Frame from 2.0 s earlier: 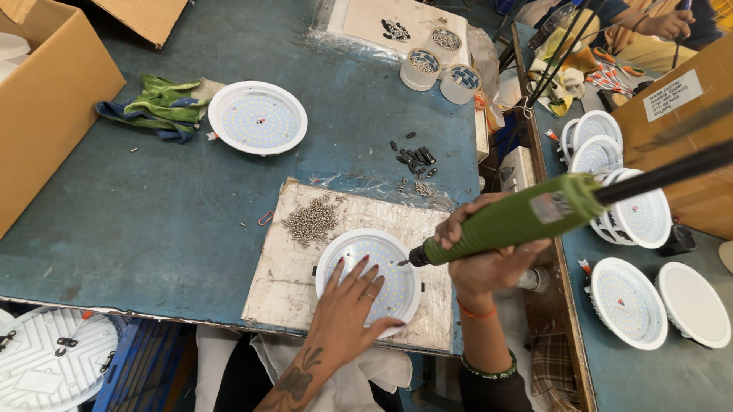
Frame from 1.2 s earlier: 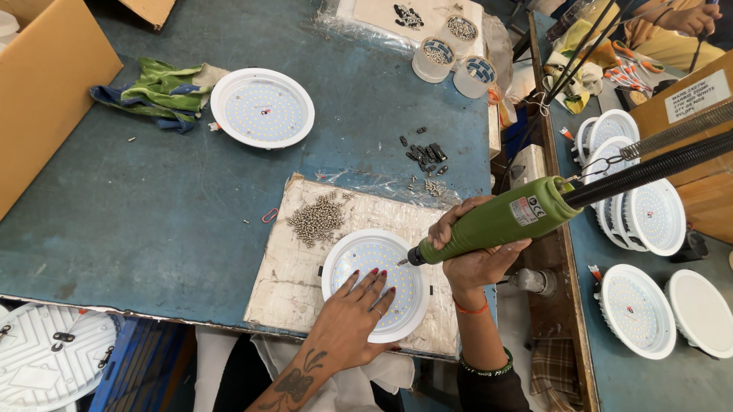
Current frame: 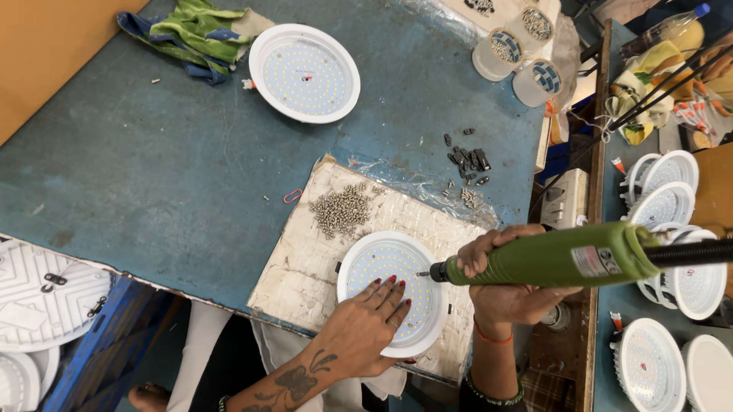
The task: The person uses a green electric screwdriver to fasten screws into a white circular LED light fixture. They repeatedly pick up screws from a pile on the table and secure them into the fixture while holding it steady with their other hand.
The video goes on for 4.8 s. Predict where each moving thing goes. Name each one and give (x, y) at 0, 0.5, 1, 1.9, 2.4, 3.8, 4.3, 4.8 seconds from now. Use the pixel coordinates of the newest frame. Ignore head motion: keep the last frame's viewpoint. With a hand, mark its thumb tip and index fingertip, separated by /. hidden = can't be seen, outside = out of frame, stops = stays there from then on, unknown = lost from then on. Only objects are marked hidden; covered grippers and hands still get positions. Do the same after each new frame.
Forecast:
green electric screwdriver: (544, 259) (545, 261) (566, 265) (539, 245) (538, 241) (533, 244) (542, 259) (533, 249)
left hand: (397, 358)/(401, 301) (397, 358)/(399, 298) (387, 363)/(400, 301) (389, 357)/(397, 302) (390, 358)/(396, 301) (395, 356)/(399, 281) stops
right hand: (578, 290)/(503, 243) (589, 292)/(502, 251) (602, 299)/(508, 257) (572, 271)/(491, 242) (571, 266)/(486, 243) (570, 276)/(484, 244) (579, 291)/(490, 250) (558, 277)/(481, 247)

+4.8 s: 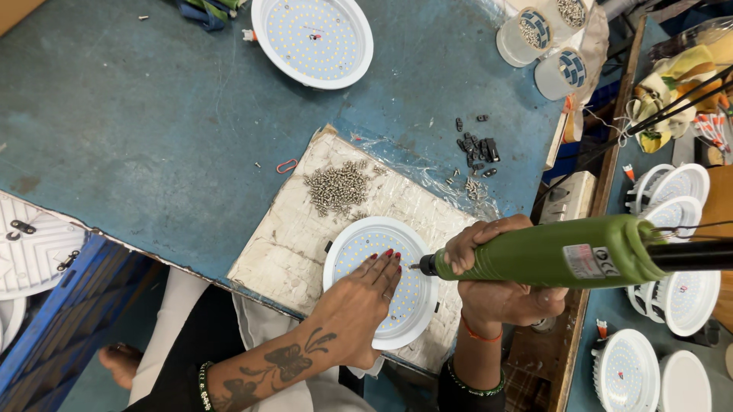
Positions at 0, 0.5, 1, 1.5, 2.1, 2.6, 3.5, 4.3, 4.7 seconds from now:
green electric screwdriver: (541, 254) (540, 247) (545, 254) (607, 273) (589, 251) (515, 218) (494, 188) (486, 194) (492, 198)
right hand: (565, 287)/(483, 244) (571, 283)/(487, 241) (579, 289)/(490, 233) (655, 335)/(541, 258) (645, 312)/(528, 249) (562, 273)/(467, 218) (542, 226)/(446, 197) (517, 225)/(433, 204) (522, 228)/(437, 204)

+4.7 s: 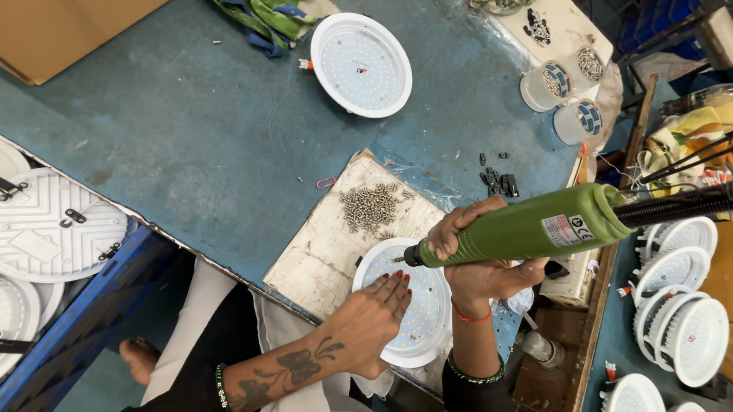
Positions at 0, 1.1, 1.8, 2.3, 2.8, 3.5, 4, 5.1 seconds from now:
green electric screwdriver: (518, 229) (499, 212) (660, 321) outside outside outside stops
white round LED light fixture: (404, 302) (402, 302) (395, 318) (414, 325) (413, 310) (406, 299) stops
left hand: (378, 354)/(400, 289) (374, 355)/(400, 289) (355, 366)/(402, 313) (378, 276)/(375, 267) (378, 278)/(382, 255) (385, 308)/(362, 270) (390, 287)/(373, 241) (394, 291)/(381, 238)
right hand: (551, 257)/(469, 228) (542, 256)/(456, 224) (687, 377)/(570, 294) outside/(599, 331) outside/(633, 342) (444, 330)/(466, 309) (437, 320)/(437, 298) (471, 320)/(482, 308)

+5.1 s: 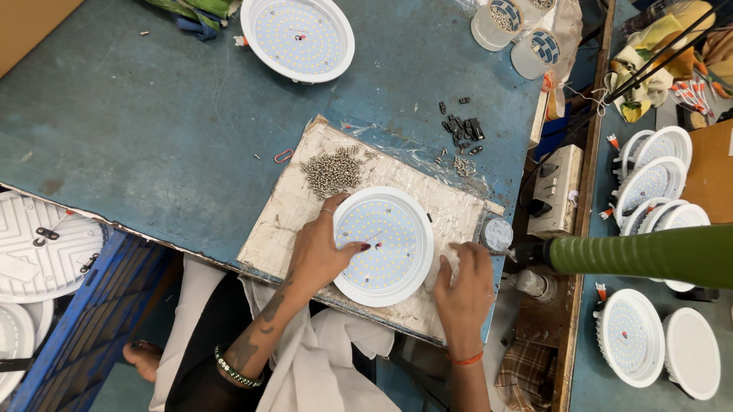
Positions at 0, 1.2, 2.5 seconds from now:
green electric screwdriver: (681, 254) (681, 254) outside
white round LED light fixture: (379, 246) (380, 250) (380, 265)
left hand: (364, 245)/(344, 196) (370, 246)/(348, 199) (337, 167)/(336, 163)
right hand: (443, 260)/(452, 246) (403, 259)/(428, 228) outside/(643, 280)

